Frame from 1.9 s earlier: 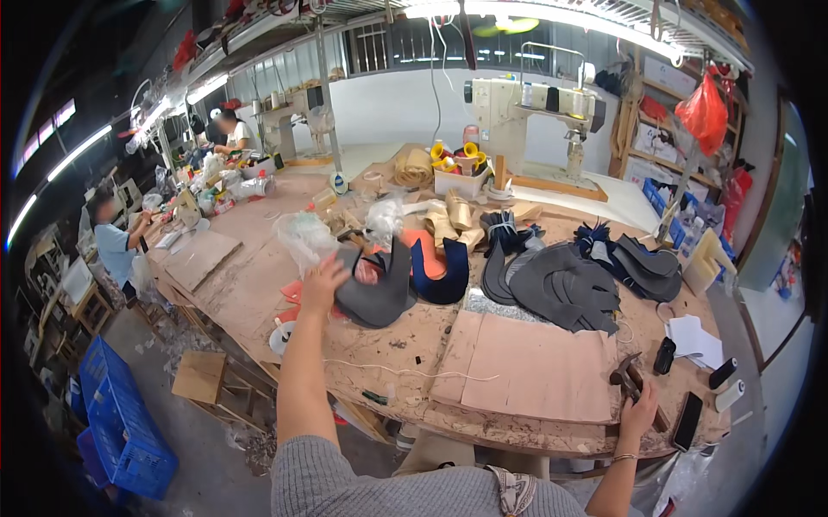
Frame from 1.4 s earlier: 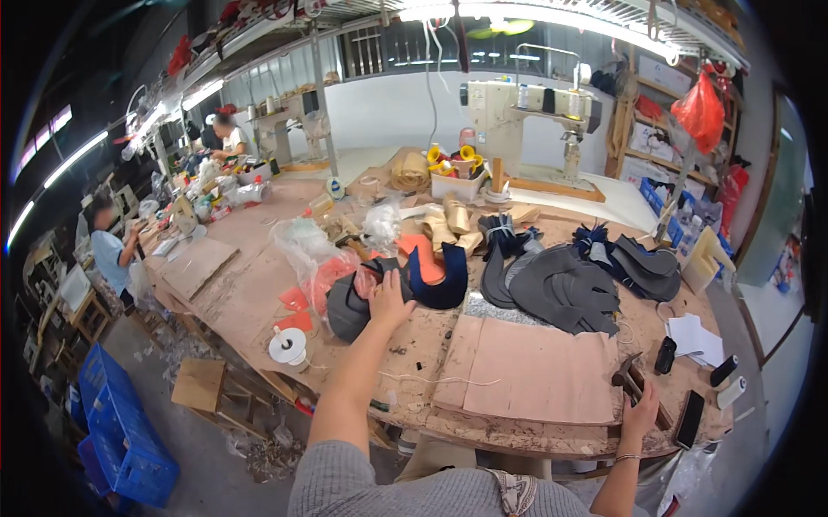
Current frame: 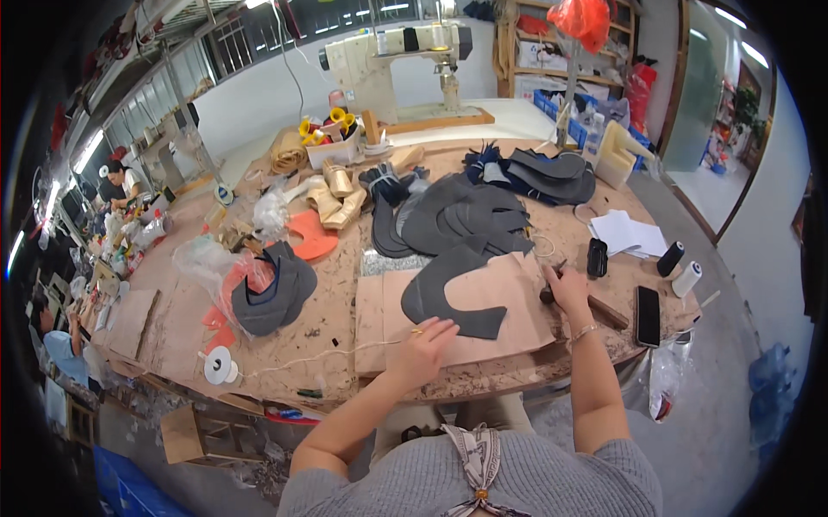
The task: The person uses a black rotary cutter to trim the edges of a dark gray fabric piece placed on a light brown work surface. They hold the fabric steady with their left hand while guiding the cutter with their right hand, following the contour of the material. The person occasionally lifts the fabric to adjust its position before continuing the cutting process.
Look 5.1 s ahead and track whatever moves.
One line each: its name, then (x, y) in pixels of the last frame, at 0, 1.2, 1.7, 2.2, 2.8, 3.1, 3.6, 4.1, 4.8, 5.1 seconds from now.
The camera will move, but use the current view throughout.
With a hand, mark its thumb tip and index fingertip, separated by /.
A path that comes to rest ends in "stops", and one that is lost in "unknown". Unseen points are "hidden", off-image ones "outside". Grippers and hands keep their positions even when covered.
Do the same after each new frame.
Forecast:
dark gray U-shaped fabric piece with navy lining: (423, 296) (402, 324) (403, 327) (387, 316) (393, 320) stops
hammer with wooden handle: (582, 297) (564, 315) (553, 314) (526, 308) (528, 312) (526, 313) (527, 299) (517, 300) (519, 301) (527, 303)
thin white string: (330, 352) (350, 349) (347, 358) (341, 356) (354, 343) stops
left hand: (439, 341)/(451, 327) (473, 327)/(469, 324) (476, 325)/(472, 324) (440, 324)/(441, 319) (463, 335)/(464, 322) (470, 334)/(470, 325) (469, 334)/(469, 325) (437, 345)/(446, 340) (465, 338)/(465, 333) (455, 340)/(465, 338)
right hand: (546, 272)/(558, 274) (525, 316)/(539, 305) (515, 310)/(524, 313) (480, 318)/(490, 320) (492, 314)/(499, 317) (491, 312)/(497, 317) (488, 302)/(495, 306) (477, 305)/(485, 309) (477, 307)/(486, 310) (486, 308)/(494, 311)

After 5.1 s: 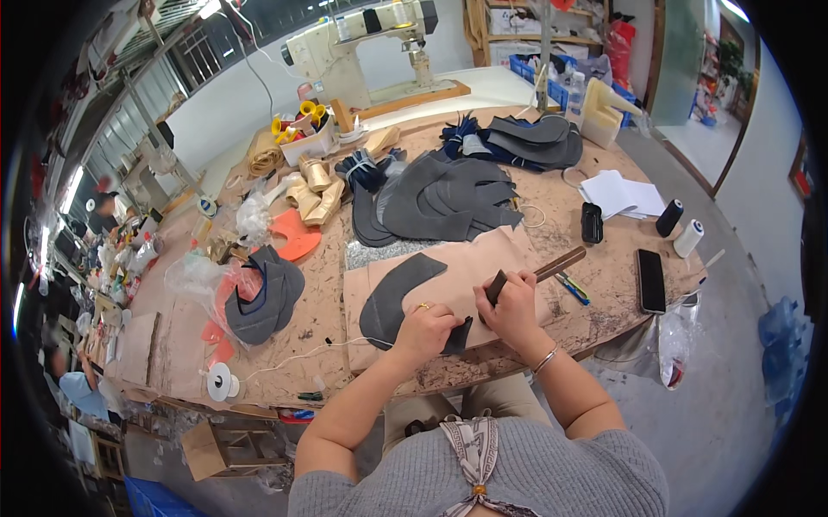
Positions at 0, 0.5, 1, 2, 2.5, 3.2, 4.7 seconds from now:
dark gray U-shaped fabric piece with navy lining: (383, 311) (384, 312) (384, 312) (412, 310) (410, 308) (417, 311) (434, 305)
hammer with wooden handle: (519, 280) (514, 274) (511, 274) (544, 263) (533, 254) (531, 257) (518, 261)
thin white string: (344, 343) (345, 342) (344, 343) (351, 360) (350, 360) (349, 368) (344, 339)
left hand: (449, 326)/(459, 323) (448, 329)/(462, 323) (454, 323)/(461, 318) (480, 317)/(483, 312) (474, 317)/(475, 316) (473, 314)/(472, 311) (457, 316)/(462, 314)
right hand: (476, 290)/(485, 293) (470, 288)/(478, 293) (469, 291)/(483, 293) (501, 271)/(512, 279) (494, 274)/(504, 277) (489, 269)/(498, 274) (482, 276)/(491, 277)

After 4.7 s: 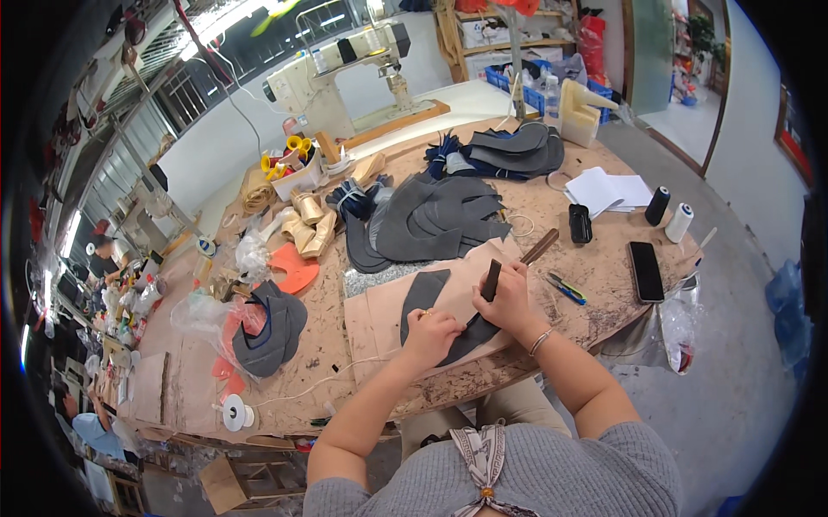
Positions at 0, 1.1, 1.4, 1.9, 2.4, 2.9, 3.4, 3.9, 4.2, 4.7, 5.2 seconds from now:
dark gray U-shaped fabric piece with navy lining: (433, 323) (429, 329) (434, 333) (436, 338) (448, 337) (450, 339) (465, 341) (455, 345) (461, 344) (467, 345) (471, 343)
hammer with wooden handle: (508, 271) (505, 266) (503, 265) (506, 263) (496, 267) (502, 256) (497, 266) stops
thin white string: (349, 364) (350, 368) (350, 387) (352, 385) (358, 385) (357, 386) (361, 394) (360, 395) (360, 361) (351, 365) (351, 364)
left hand: (456, 332)/(462, 330) (456, 334)/(462, 330) (462, 333)/(465, 329) (457, 334)/(461, 332) (467, 325)/(467, 324) (464, 327)/(463, 326) (472, 323)/(469, 317) (425, 377)/(421, 373) (357, 360)/(354, 357) (466, 323)/(462, 317) (455, 332)/(463, 328)

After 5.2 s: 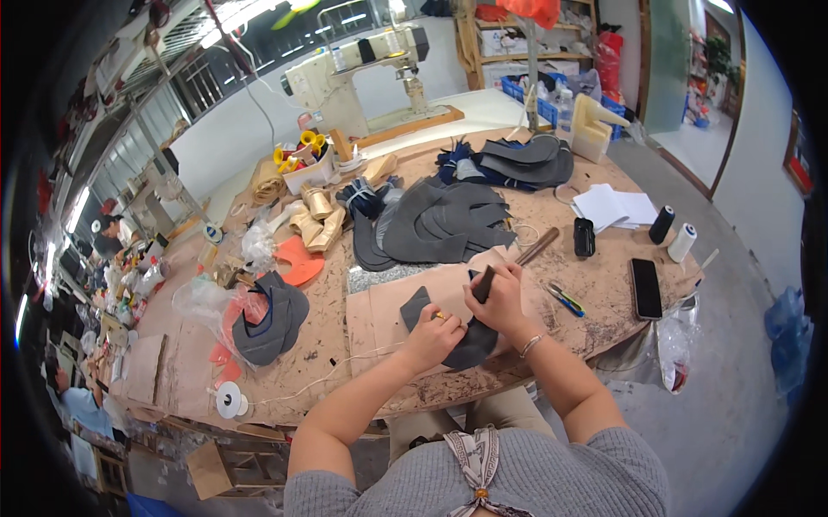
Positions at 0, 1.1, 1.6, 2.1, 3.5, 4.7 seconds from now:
dark gray U-shaped fabric piece with navy lining: (470, 346) (477, 337) stops
thin white string: (349, 358) (345, 367) (350, 376) (348, 377) (355, 383) (349, 354)
left hand: (455, 334)/(462, 331) (459, 328)/(461, 326) (466, 329)/(468, 326) (462, 331)/(462, 328) (430, 367)/(427, 362) (333, 325)/(326, 321)

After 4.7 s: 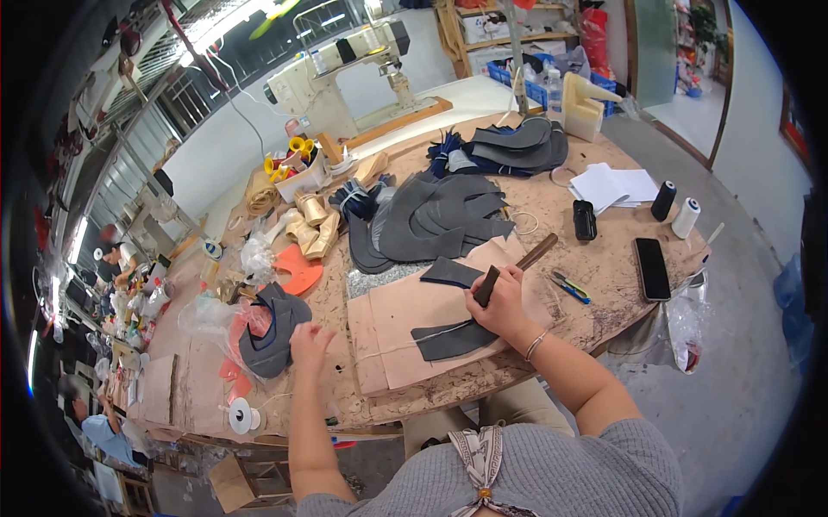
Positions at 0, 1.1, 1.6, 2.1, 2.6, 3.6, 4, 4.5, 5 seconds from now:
dark gray U-shaped fabric piece with navy lining: (481, 328) (488, 316) (487, 322) (481, 313) (483, 308) (480, 308) (480, 309) (483, 303) (484, 298)
hammer with wooden handle: (505, 274) (499, 278) (496, 276) (495, 273) (500, 272) (493, 277) (494, 278) (489, 277) (489, 264)
thin white string: (356, 359) (354, 366) (352, 366) (348, 370) (350, 371) (345, 382) (349, 378) stops
left hand: (337, 332)/(330, 328) (459, 335)/(465, 331) (456, 336)/(460, 332) (456, 335)/(460, 332) (455, 331)/(456, 329) (404, 346)/(398, 345) (440, 330)/(438, 324) (452, 331)/(454, 328) (452, 330)/(454, 327)

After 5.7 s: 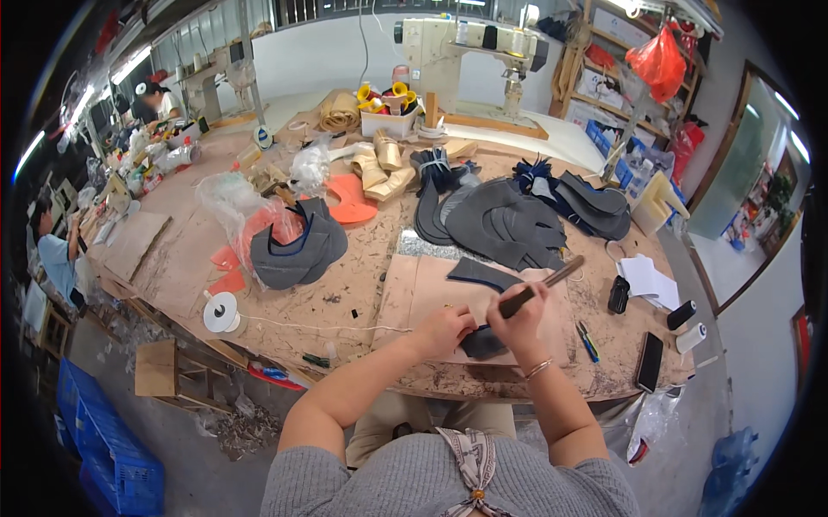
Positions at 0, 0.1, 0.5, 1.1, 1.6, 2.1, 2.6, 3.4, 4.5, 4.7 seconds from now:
hammer with wooden handle: (533, 291) (527, 291) (536, 282) (513, 289) (514, 289) (514, 290) (511, 296) (512, 296) (542, 290) (556, 304)
thin white string: (349, 328) (351, 328) (346, 328) (347, 327) (346, 328) (346, 329) (343, 329) (339, 325) (321, 326) (326, 324)
left hand: (469, 331)/(471, 329) (468, 332)/(469, 329) (461, 332)/(462, 331) (446, 337)/(448, 332) (453, 333)/(454, 328) (447, 335)/(452, 332) (447, 335)/(449, 333) (431, 342)/(443, 334) (419, 338)/(423, 331) (426, 338)/(425, 335)
right hand: (494, 298)/(501, 303) (494, 298)/(501, 302) (496, 291)/(504, 297) (476, 300)/(484, 304) (477, 299)/(485, 302) (474, 300)/(483, 305) (467, 301)/(476, 306) (463, 304)/(472, 310) (498, 294)/(512, 285) (530, 293)/(541, 288)

